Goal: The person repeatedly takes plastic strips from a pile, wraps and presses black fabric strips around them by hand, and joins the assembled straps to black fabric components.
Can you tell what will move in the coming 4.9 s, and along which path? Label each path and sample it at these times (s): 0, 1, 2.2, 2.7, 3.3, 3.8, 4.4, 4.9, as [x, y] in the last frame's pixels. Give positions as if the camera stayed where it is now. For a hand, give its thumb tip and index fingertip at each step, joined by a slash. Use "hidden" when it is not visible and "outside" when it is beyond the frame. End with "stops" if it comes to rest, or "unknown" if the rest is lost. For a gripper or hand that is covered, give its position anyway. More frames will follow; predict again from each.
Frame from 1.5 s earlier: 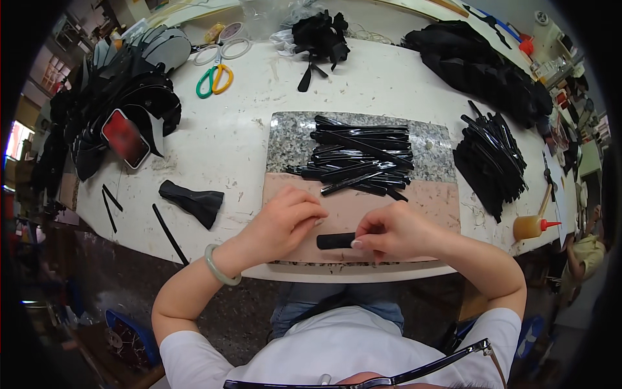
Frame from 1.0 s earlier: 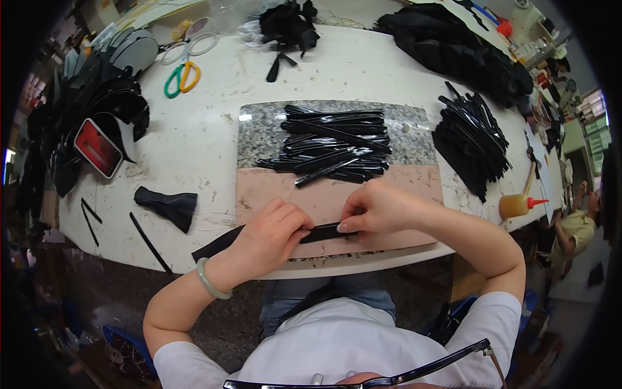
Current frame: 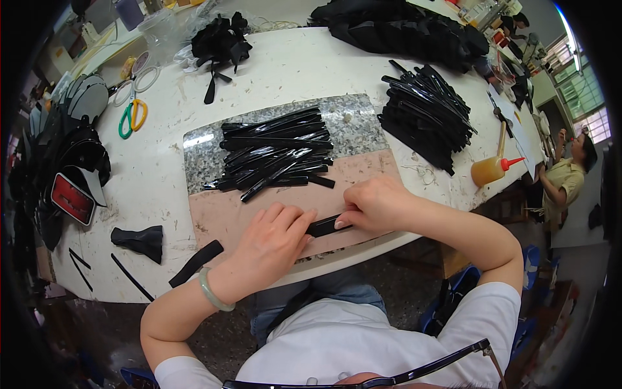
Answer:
black fabric strip: hidden [301, 230] [301, 230] [301, 230] [301, 230] [310, 230] [324, 224] hidden
glossy black plastic strip: hidden hidden hidden [273, 234] [290, 232] [306, 226] [324, 222] hidden
left hand: [305, 243]/[315, 225] [239, 197]/[233, 183] [251, 167]/[253, 153] [260, 244]/[263, 228] [248, 235]/[253, 226] [264, 250]/[281, 238] [290, 241]/[312, 222] [246, 230]/[244, 207]
right hand: [344, 227]/[362, 213] [354, 143]/[354, 129] [332, 131]/[325, 123] [275, 245]/[279, 229] [286, 235]/[296, 236] [342, 221]/[349, 218] [345, 222]/[354, 214] [455, 144]/[449, 125]

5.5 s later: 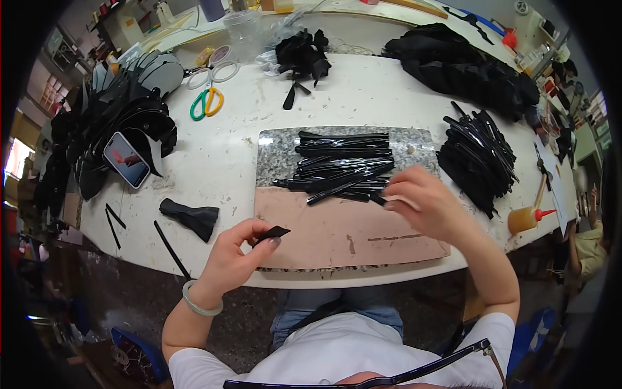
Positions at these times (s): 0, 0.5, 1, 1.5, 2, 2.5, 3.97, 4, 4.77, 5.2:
black fabric strip: [262, 236] [332, 247] [329, 247] [329, 247] [329, 247] [329, 247] [349, 256] [353, 260] [501, 148] hidden
glossy black plastic strip: hidden [326, 197] [310, 186] [330, 178] [331, 213] [333, 249] [352, 255] [356, 258] [501, 146] hidden
left hand: [276, 246]/[272, 236] [296, 242]/[284, 216] [297, 193]/[300, 183] [310, 188]/[309, 181] [297, 189]/[297, 179] [276, 235]/[279, 228] [338, 257]/[337, 247] [342, 261]/[341, 250] [194, 216]/[199, 204] [171, 179]/[178, 184]
right hand: [394, 204]/[394, 195] [330, 192]/[328, 184] [318, 196]/[317, 187] [334, 165]/[331, 165] [435, 159]/[426, 139] [304, 243]/[314, 247] [370, 257]/[372, 244] [372, 261]/[373, 249] [505, 155]/[505, 146] [441, 199]/[443, 188]

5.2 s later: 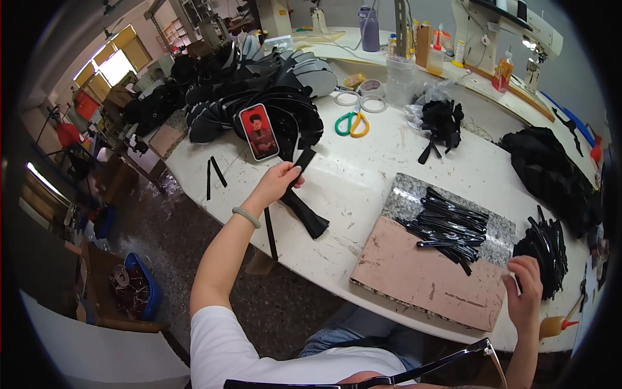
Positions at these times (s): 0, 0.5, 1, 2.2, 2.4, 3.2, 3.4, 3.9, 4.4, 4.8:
black fabric strip: [297, 169] [270, 145] [431, 290] [434, 294] [434, 294] [428, 295] [433, 297] [438, 298] [453, 297] hidden
glossy black plastic strip: hidden hidden hidden [523, 194] [451, 274] [432, 291] [437, 292] [442, 294] [459, 295] hidden
black fabric strip: [297, 169] [270, 145] [431, 290] hidden hidden hidden hidden hidden [436, 292] [436, 292]
black fabric strip: [297, 169] [270, 145] [432, 290] hidden hidden hidden hidden hidden hidden hidden
left hand: [300, 171]/[302, 178] [278, 138]/[282, 136] [420, 327]/[439, 297] [431, 199]/[436, 197] [433, 202]/[438, 194] [402, 288]/[411, 284] [405, 297]/[425, 293] [411, 300]/[433, 293] [427, 299]/[435, 290] [400, 246]/[405, 235]
right hand: [508, 280]/[514, 270] [507, 299]/[512, 293] [499, 291]/[504, 287] [519, 193]/[516, 192] [458, 274]/[456, 268] [438, 298]/[441, 299] [459, 302]/[462, 304] [457, 305]/[470, 301] [493, 306]/[497, 296] [564, 274]/[568, 270]

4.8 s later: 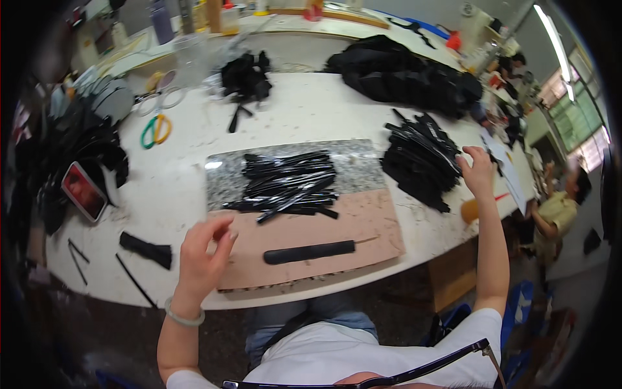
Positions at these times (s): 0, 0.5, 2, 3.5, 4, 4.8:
glossy black plastic strip: hidden [264, 205] [303, 252] hidden hidden hidden
glossy black plastic strip: hidden hidden hidden hidden [267, 168] [297, 145]
left hand: [234, 237]/[232, 223] [253, 211]/[255, 201] [268, 258]/[275, 251] [233, 197]/[233, 188] [250, 182]/[251, 171] [248, 182]/[247, 172]
right hand: [455, 158]/[458, 152] [281, 218]/[275, 212] [335, 250]/[336, 249] [456, 151]/[458, 144] [277, 180]/[271, 171] [305, 144]/[296, 139]

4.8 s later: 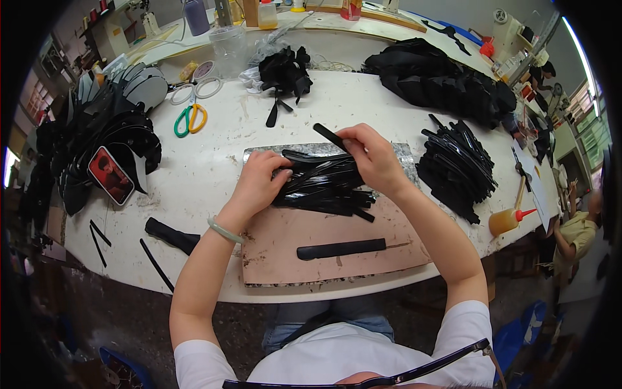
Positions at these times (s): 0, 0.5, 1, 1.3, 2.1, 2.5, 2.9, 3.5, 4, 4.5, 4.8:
bundle of black fabric strips: [172, 236] [172, 236] [172, 236] [172, 236] [172, 236] [172, 236] [174, 238] [177, 238] [180, 220] [193, 218] [195, 216]
black fabric strip: [341, 249] [341, 249] [326, 252] [330, 251] [362, 251] hidden hidden hidden hidden hidden hidden
glossy black plastic strip: [342, 144] [338, 242] [324, 248] [330, 247] [365, 249] hidden hidden hidden hidden hidden hidden
left hand: [288, 176]/[287, 166] [302, 197]/[302, 185] [297, 247]/[298, 242] [301, 252]/[306, 246] [344, 263]/[352, 249] [288, 238]/[287, 219] [185, 249]/[187, 232] [190, 244]/[190, 224] [160, 227]/[159, 215] [178, 233]/[176, 219] [176, 243]/[173, 217]
right hand: [350, 143]/[341, 138] [343, 236]/[342, 231] [325, 251]/[331, 249] [357, 248]/[359, 243] [375, 253]/[377, 244] [454, 191]/[449, 182] [490, 163]/[491, 154] [406, 252]/[405, 238] [387, 285]/[388, 275] [212, 261]/[207, 256] [189, 235]/[181, 234]

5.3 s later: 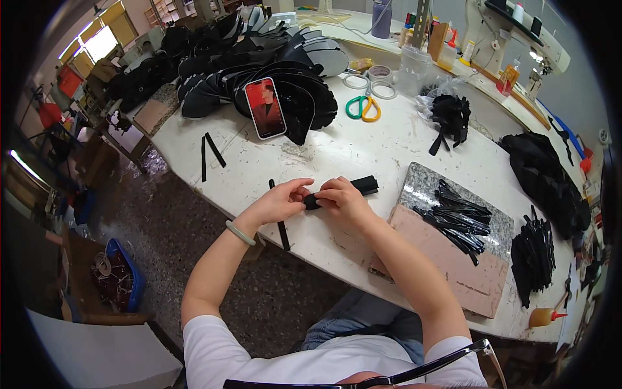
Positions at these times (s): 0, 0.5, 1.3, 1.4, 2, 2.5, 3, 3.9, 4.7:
black fabric strip: hidden [316, 194] [319, 183] [318, 182] [331, 178] [412, 145] [463, 279] [455, 303] [462, 300]
black fabric strip: hidden hidden hidden hidden [331, 178] [412, 145] [463, 279] [455, 303] [462, 300]
left hand: [303, 208]/[314, 184] [310, 199]/[315, 180] [312, 186]/[313, 178] [312, 185]/[314, 178] [305, 198]/[309, 185] [310, 206]/[317, 198] [329, 195]/[346, 181] [421, 320]/[427, 315] [435, 316]/[436, 313]
right hand: [324, 205]/[317, 198] [322, 197]/[321, 195] [326, 187]/[326, 184] [323, 195]/[323, 186] [330, 181]/[330, 176] [446, 144]/[443, 137] [494, 254]/[490, 243] [480, 299]/[478, 292] [443, 323]/[446, 312]

